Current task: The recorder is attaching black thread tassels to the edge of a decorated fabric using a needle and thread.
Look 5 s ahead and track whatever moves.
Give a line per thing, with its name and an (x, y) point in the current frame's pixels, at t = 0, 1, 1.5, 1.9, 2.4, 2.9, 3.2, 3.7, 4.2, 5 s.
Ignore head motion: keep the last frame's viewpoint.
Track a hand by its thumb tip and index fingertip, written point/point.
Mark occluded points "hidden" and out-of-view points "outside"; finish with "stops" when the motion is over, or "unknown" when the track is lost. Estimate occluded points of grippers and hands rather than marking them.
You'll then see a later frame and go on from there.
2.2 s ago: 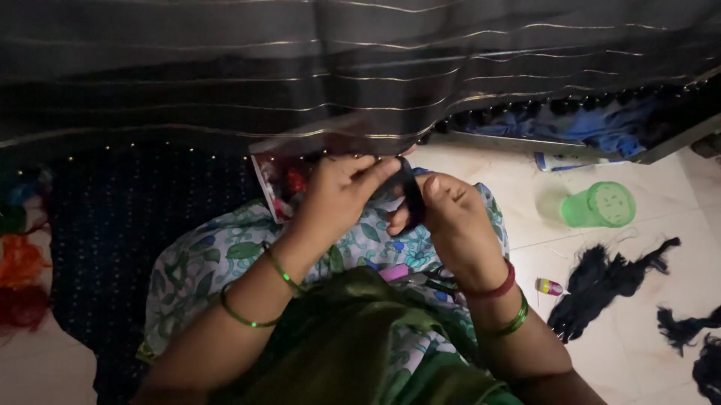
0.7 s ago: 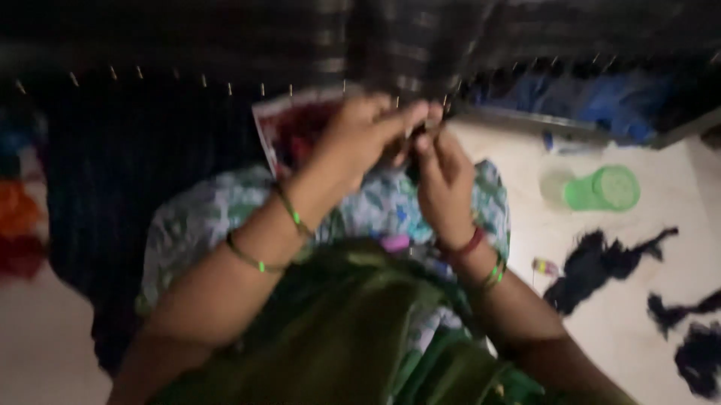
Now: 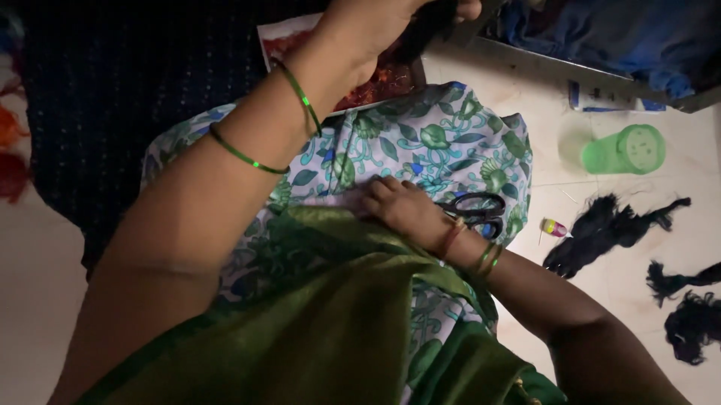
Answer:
black thread bundle: (421, 32) (431, 61) (433, 61) (426, 54) (418, 85) (427, 74) (430, 71) (431, 69) (434, 93) (421, 113)
pink comb: hidden (525, 114) (544, 102) (533, 64) (557, 22) (531, 46) (537, 60) (490, 163) (413, 207) (413, 207)
left hand: outside/(465, 12) outside/(469, 16) (462, 0)/(461, 19) (458, 1)/(460, 20) (458, 1)/(455, 16) (462, 10)/(457, 28) (463, 9)/(461, 26) (466, 9)/(461, 30) (457, 51)/(463, 57) (475, 41)/(476, 52)
right hand: (376, 215)/(360, 205) (521, 99)/(511, 82) (523, 100)/(516, 86) (543, 65)/(518, 43) (547, 33)/(532, 8) (554, 48)/(527, 20) (558, 55)/(520, 37) (479, 164)/(469, 162) (486, 11)/(464, 18) (468, 74)/(448, 93)

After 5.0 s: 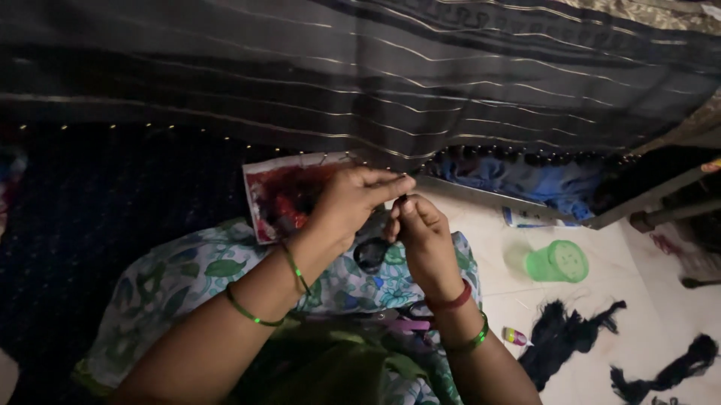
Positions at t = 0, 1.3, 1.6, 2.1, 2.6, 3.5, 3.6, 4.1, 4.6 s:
black thread bundle: (375, 234) (374, 213) (382, 211) (379, 189) (381, 205) (377, 191) (377, 192) (379, 209) (366, 226)
needle with gold thread: hidden hidden hidden hidden hidden (429, 180) (452, 181) hidden hidden
left hand: (407, 184)/(412, 188) (389, 183)/(396, 180) (398, 179)/(403, 183) (381, 168)/(393, 173) (390, 169)/(396, 172) (378, 163)/(390, 163) (378, 161)/(391, 162) (391, 172)/(397, 169) (382, 180)/(395, 176)

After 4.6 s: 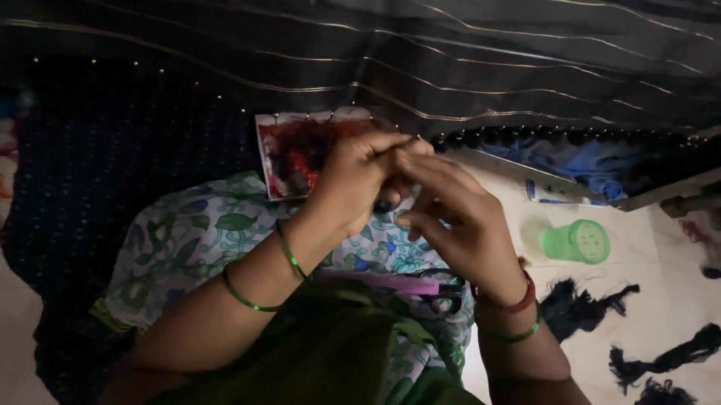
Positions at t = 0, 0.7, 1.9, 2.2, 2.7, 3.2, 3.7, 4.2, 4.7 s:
black thread bundle: (386, 199) (399, 181) (394, 158) (387, 153) (384, 179) (378, 100) (383, 181) (385, 169) (387, 169)
needle with gold thread: hidden (413, 194) (394, 122) (411, 132) (414, 147) stops
left hand: (408, 151)/(422, 147) (418, 147)/(424, 146) (405, 137)/(404, 129) (409, 146)/(405, 134) (406, 151)/(410, 141) (394, 151)/(392, 148) (400, 156)/(405, 150) (404, 158)/(403, 149) (400, 157)/(397, 147)
right hand: (402, 220)/(400, 163) (438, 223)/(437, 201) (413, 106)/(406, 103) (420, 104)/(411, 85) (450, 169)/(437, 160) (406, 125)/(401, 116) (421, 162)/(420, 150) (440, 166)/(426, 159) (420, 132)/(418, 114)

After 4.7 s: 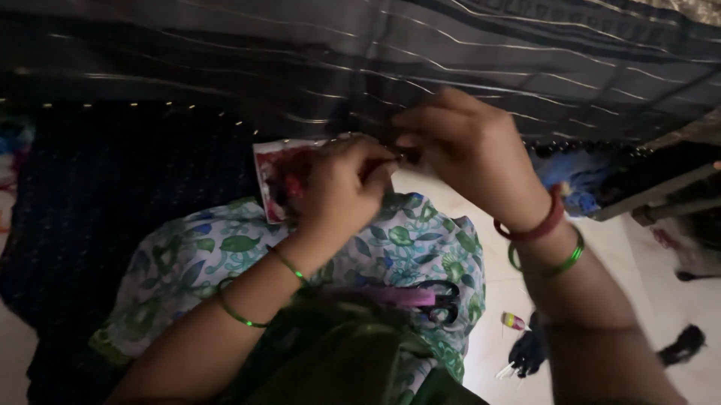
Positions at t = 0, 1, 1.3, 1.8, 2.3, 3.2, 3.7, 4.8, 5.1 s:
black thread bundle: (377, 180) (391, 194) (381, 182) (373, 182) (382, 189) (386, 193) (397, 181) (389, 185) (385, 187)
left hand: (389, 168)/(386, 158) (399, 162)/(385, 166) (380, 161)/(374, 157) (399, 175)/(393, 170) (393, 172)/(393, 163) (393, 168)/(392, 169) (386, 187)/(393, 179) (390, 162)/(384, 161) (380, 145)/(372, 150)
right hand: (408, 144)/(405, 127) (405, 160)/(401, 159) (402, 161)/(401, 159) (402, 162)/(409, 159) (416, 163)/(412, 156) (412, 168)/(411, 159) (428, 148)/(427, 145) (420, 166)/(413, 156) (423, 171)/(400, 161)

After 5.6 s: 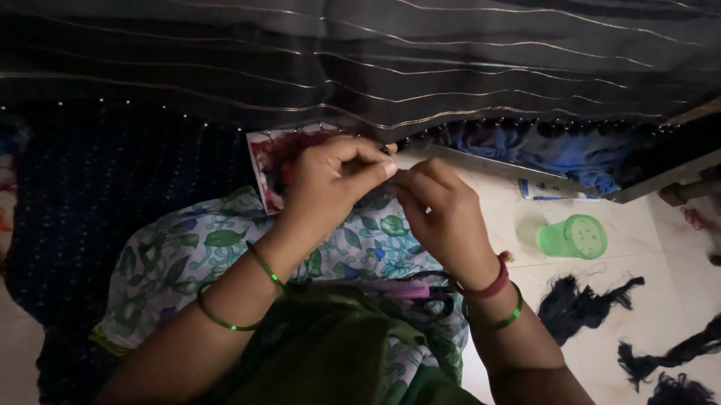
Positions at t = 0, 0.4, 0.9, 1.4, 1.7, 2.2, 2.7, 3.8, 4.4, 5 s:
black-handled scissors: (406, 289) (406, 289) (406, 289) (406, 289) (406, 289) (406, 289) (406, 289) (406, 289) (406, 289) (417, 277)
needle with gold thread: (395, 170) (393, 158) (368, 147) (373, 141) (376, 144) (374, 134) (362, 154) (395, 167) (383, 157) (374, 169)
left hand: (389, 168)/(388, 163) (387, 164)/(387, 160) (370, 161)/(364, 155) (367, 160)/(366, 159) (365, 159)/(361, 158) (366, 161)/(361, 162) (361, 165)/(360, 158) (389, 167)/(381, 164) (364, 146)/(357, 151) (369, 152)/(364, 156)
right hand: (401, 187)/(401, 177) (401, 154)/(409, 125) (390, 161)/(376, 141) (389, 155)/(398, 116) (393, 146)/(385, 121) (404, 139)/(404, 114) (379, 162)/(368, 145) (399, 166)/(406, 157) (408, 162)/(416, 166) (431, 277)/(427, 268)

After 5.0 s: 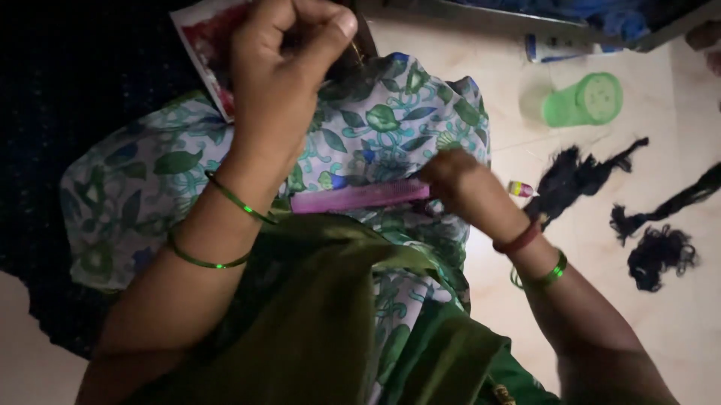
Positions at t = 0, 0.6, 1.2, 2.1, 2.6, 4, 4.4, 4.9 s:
black thread bundle: (347, 65) (340, 74) (333, 42) (343, 47) (340, 53) (290, 163) (264, 81) (405, 28)
black-handled scissors: (415, 187) (463, 201) (457, 118) (500, 62) (478, 30) hidden (410, 194) (410, 194)
needle with gold thread: (357, 51) (364, 4) outside hidden hidden hidden hidden hidden
left hand: (348, 23)/(342, 30) (355, 3)/(342, 0) outside outside (345, 7)/(349, 17) (267, 175)/(280, 177) (222, 65)/(225, 50) outside
right hand: (430, 185)/(425, 175) (484, 229)/(476, 222) (483, 183)/(483, 176) (511, 138)/(549, 101) (490, 109)/(524, 60) (314, 141)/(296, 137) (332, 52)/(324, 38) (438, 24)/(447, 8)

